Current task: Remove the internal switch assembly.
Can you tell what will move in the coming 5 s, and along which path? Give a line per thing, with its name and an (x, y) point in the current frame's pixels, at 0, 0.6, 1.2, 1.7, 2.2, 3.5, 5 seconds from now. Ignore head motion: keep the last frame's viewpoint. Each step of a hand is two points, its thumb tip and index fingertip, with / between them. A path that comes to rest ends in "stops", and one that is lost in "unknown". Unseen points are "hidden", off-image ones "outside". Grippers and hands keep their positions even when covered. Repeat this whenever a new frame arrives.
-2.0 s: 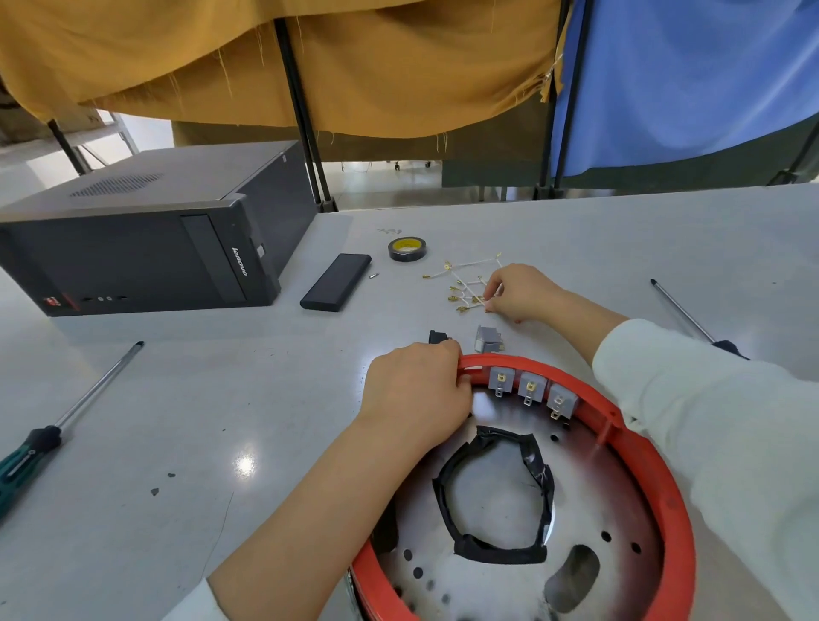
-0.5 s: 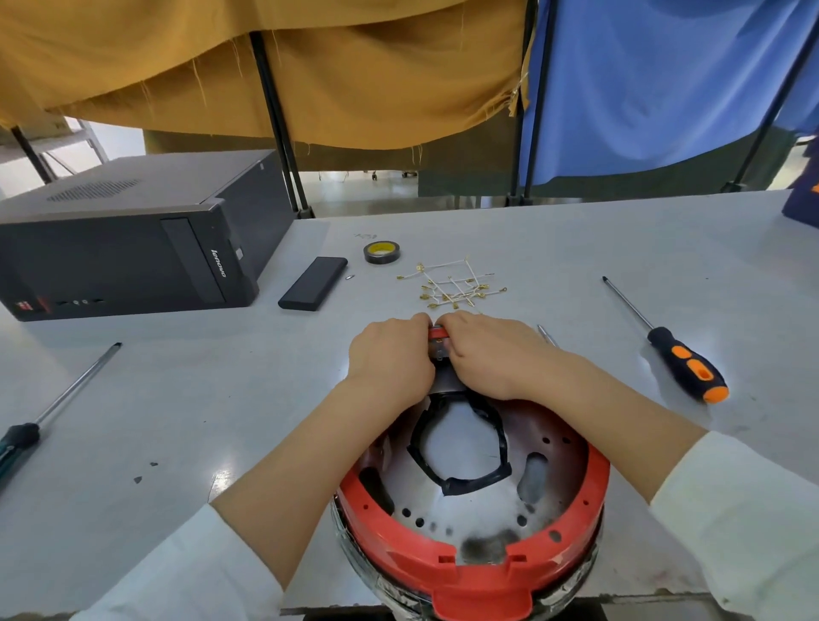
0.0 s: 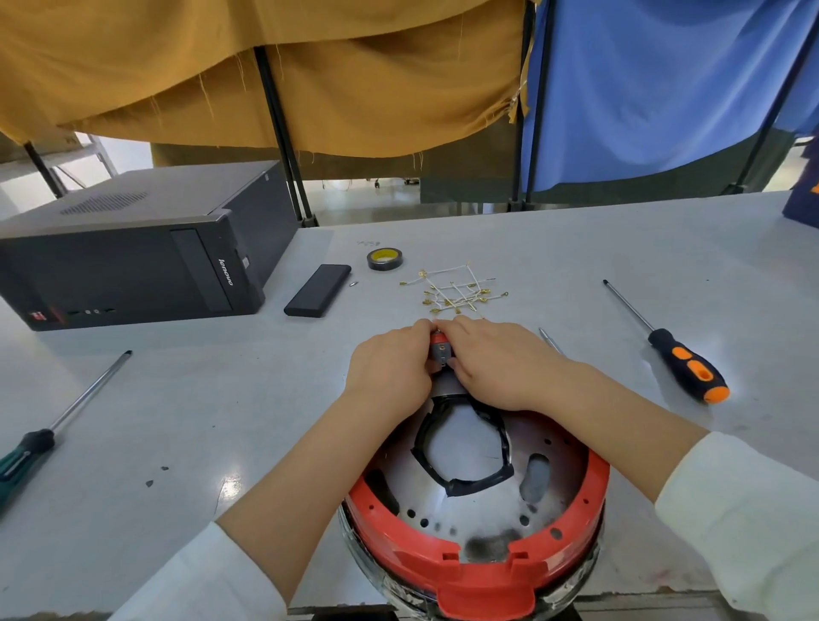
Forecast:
small grey switch: (442, 351) (436, 353) (435, 330) (464, 305) (485, 325) hidden hidden
right hand: (447, 352)/(429, 321) (450, 356)/(435, 328) (438, 340)/(426, 315) (463, 305)/(461, 304) (488, 328)/(476, 314) (451, 339)/(448, 329) (449, 350)/(449, 329)

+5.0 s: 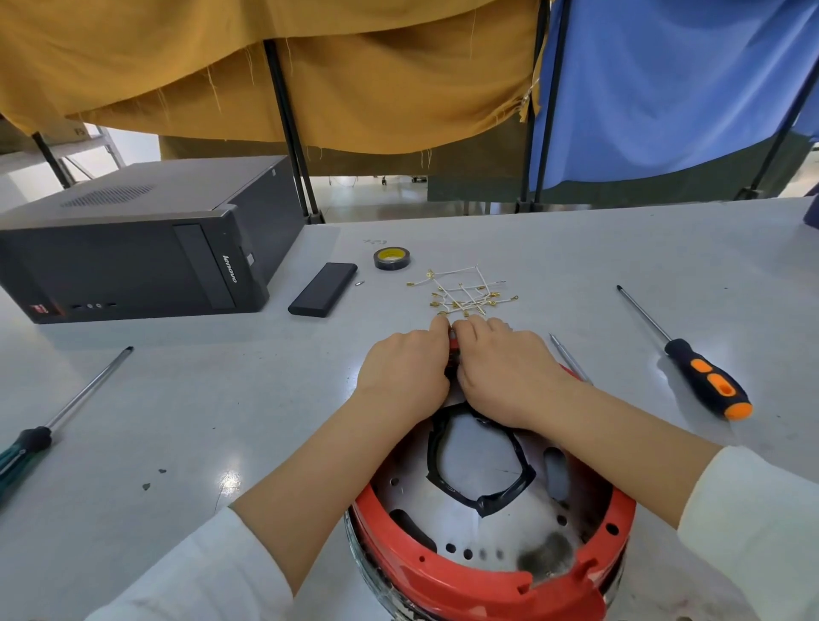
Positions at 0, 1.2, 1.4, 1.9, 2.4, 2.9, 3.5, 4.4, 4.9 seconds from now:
round red and metal cooker base: (490, 484) (489, 475) (489, 475) (484, 485) (466, 499) (469, 497) stops
small grey switch: (484, 366) (484, 366) (484, 366) (484, 366) (484, 366) (456, 380) (458, 374) (456, 343) (463, 322)
slim silver metal tool: (571, 359) (571, 359) (571, 359) (591, 363) hidden hidden hidden (597, 381) (597, 381)
left hand: (424, 358)/(435, 336) (449, 349)/(444, 347) (449, 348)/(443, 350) (448, 350)/(443, 347) (429, 385)/(420, 356) (429, 355)/(435, 342) (443, 366)/(440, 345) (422, 356)/(437, 341) (446, 359)/(448, 295)
right hand: (458, 356)/(458, 334) (533, 329)/(526, 321) (529, 334)/(518, 306) (600, 366)/(591, 345) (471, 361)/(463, 323) (452, 353)/(448, 349) (458, 364)/(453, 341) (465, 364)/(460, 336) (441, 325)/(444, 321)

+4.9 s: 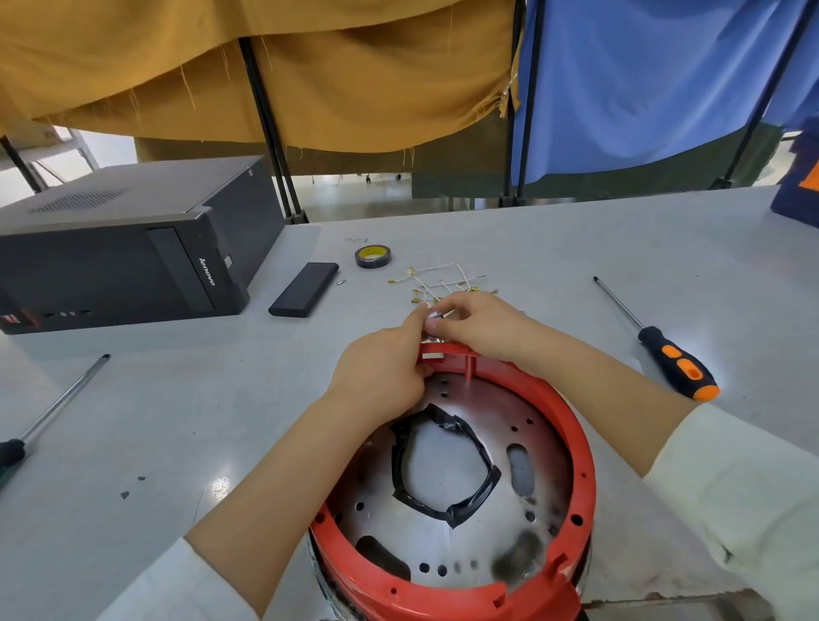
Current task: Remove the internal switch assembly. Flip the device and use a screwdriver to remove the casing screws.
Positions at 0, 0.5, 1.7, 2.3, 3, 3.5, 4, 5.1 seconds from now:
round red and metal cooker base: (452, 484) (448, 478) (438, 349) (499, 414) (491, 426) (487, 424) (486, 426) (489, 442)
small grey switch: (436, 316) (558, 322) hidden hidden (557, 320) stops
orange and black screwdriver: (658, 344) (658, 344) (658, 344) (658, 344) (658, 344) (638, 334) (644, 333) (533, 145)
left hand: (426, 354)/(426, 291) (426, 350)/(437, 321) (393, 279)/(361, 246) (576, 488)/(560, 369) (391, 357)/(395, 343) (381, 355)/(394, 339) (382, 353)/(395, 339) (423, 297)/(455, 291)
right hand: (419, 321)/(422, 317) (560, 321)/(549, 311) (534, 276)/(525, 263) (615, 366)/(605, 351) (582, 378)/(565, 334) (656, 361)/(654, 331) (663, 361)/(660, 338) outside/(547, 16)

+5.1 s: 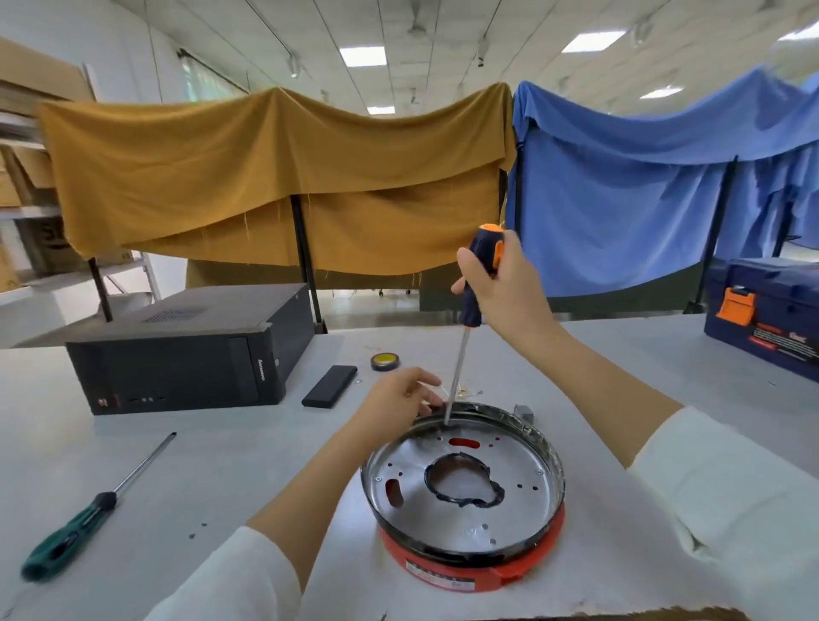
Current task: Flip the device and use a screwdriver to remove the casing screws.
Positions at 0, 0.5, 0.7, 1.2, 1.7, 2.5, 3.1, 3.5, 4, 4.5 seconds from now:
orange and black screwdriver: (472, 307) (441, 312) (443, 309) (444, 313) (443, 314) (443, 314) (444, 316) (446, 315) (445, 315) (435, 315)
left hand: (419, 387)/(440, 384) (454, 401)/(461, 402) (450, 394)/(460, 393) (450, 396)/(461, 397) (450, 393)/(460, 396) (449, 393)/(459, 395) (450, 392)/(459, 398) (450, 394)/(460, 396) (450, 394)/(460, 397) (444, 397)/(456, 403)
right hand: (460, 247)/(475, 253) (425, 282)/(440, 283) (429, 272)/(444, 277) (430, 277)/(442, 276) (429, 278)/(442, 275) (428, 279)/(442, 276) (429, 280)/(445, 277) (434, 278)/(457, 275) (431, 276)/(451, 275) (418, 285)/(437, 280)

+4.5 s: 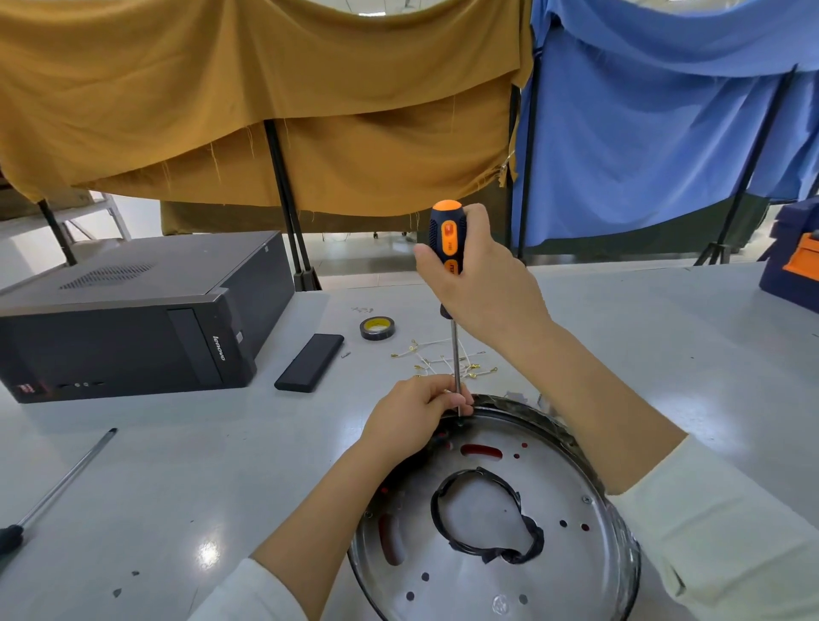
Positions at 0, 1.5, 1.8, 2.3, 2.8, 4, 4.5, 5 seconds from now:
left hand: (455, 393)/(471, 404) (468, 400)/(477, 400) (466, 408)/(470, 404) (461, 434)/(472, 404) (466, 413)/(474, 409) (464, 417)/(475, 410) (469, 408)/(477, 404) (470, 405)/(480, 402)
right hand: (419, 244)/(448, 236) (438, 252)/(451, 243) (408, 254)/(434, 256) (421, 247)/(443, 248) (416, 237)/(440, 248) (407, 242)/(432, 256) (407, 235)/(436, 256) (402, 247)/(427, 246)

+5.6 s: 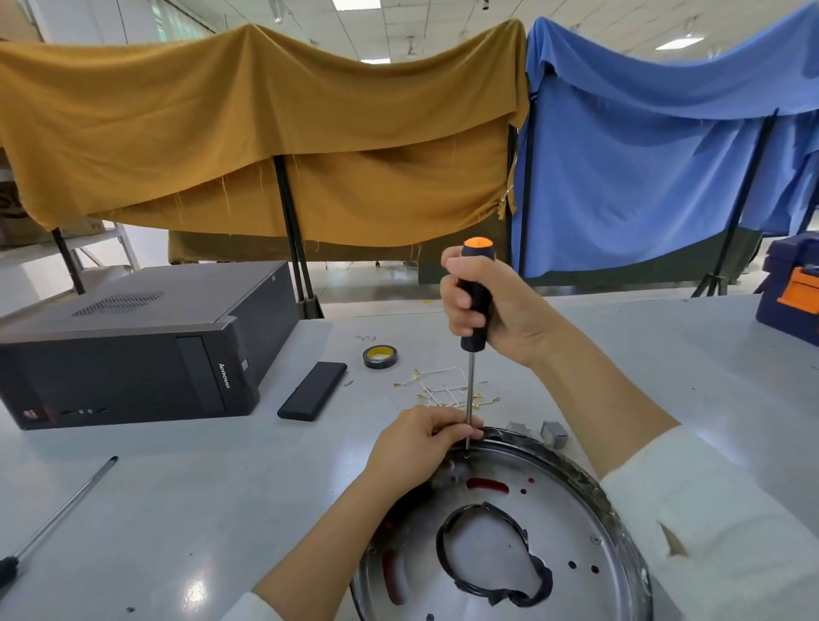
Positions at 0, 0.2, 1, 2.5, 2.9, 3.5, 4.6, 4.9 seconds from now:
orange and black screwdriver: (473, 335) (461, 333) (459, 337) (457, 331) (461, 340) (463, 331) stops
left hand: (473, 423)/(487, 421) (467, 424)/(484, 428) (469, 425)/(487, 425) (473, 430)/(486, 428) (471, 431)/(490, 428) (465, 426)/(482, 432) (463, 437)/(477, 435) (469, 427)/(483, 425)
right hand: (440, 266)/(453, 278) (430, 269)/(449, 279) (417, 276)/(426, 281) (425, 287)/(438, 284) (423, 291)/(436, 288) (427, 269)/(447, 269) (438, 267)/(465, 264) (459, 251)/(450, 267)

